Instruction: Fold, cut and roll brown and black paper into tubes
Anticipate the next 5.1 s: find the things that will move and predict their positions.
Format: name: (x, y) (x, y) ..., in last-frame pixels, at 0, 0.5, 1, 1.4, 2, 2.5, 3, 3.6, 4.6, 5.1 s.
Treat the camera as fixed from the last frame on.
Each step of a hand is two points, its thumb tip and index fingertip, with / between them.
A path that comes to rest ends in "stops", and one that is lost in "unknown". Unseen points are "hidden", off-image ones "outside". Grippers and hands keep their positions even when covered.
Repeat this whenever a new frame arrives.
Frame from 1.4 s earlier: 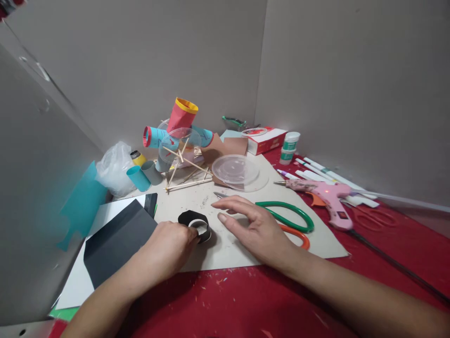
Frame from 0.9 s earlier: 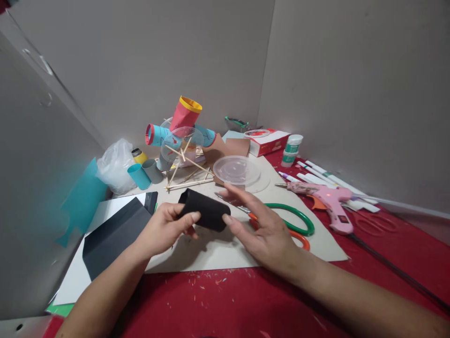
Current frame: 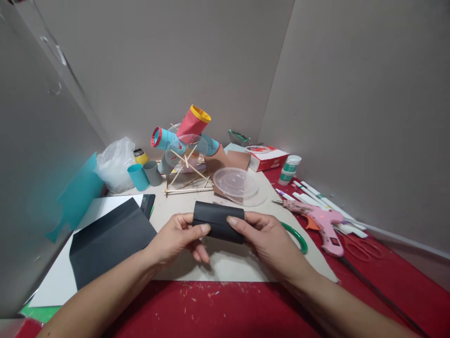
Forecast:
black paper tube: (219, 222) (222, 216) (218, 223) (219, 224) (213, 218) (214, 216) (215, 215) (220, 216) (211, 236) (215, 234)
left hand: (214, 226)/(217, 228) (205, 217)/(204, 215) (206, 220)/(209, 223) (206, 221)/(208, 225) (201, 212)/(201, 215) (203, 213)/(202, 214) (203, 213)/(202, 211) (211, 217)/(213, 215) (209, 239)/(195, 245) (213, 243)/(212, 255)
right hand: (226, 219)/(222, 226) (229, 214)/(233, 227) (231, 210)/(238, 224) (232, 217)/(235, 234) (243, 205)/(236, 224) (229, 215)/(244, 236) (232, 216)/(242, 235) (234, 216)/(237, 234) (238, 209)/(230, 223) (221, 223)/(215, 215)

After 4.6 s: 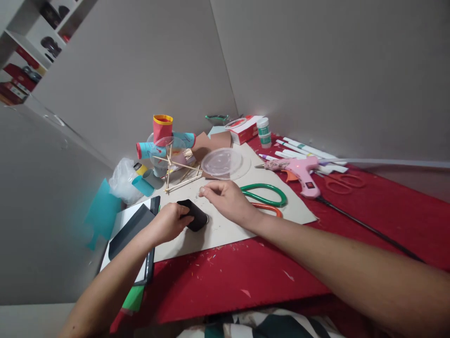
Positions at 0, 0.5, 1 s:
left hand: (193, 218)/(180, 225) (197, 220)/(198, 229) (193, 225)/(191, 238)
right hand: (201, 189)/(201, 201) (196, 203)/(192, 199) (203, 189)/(198, 196)

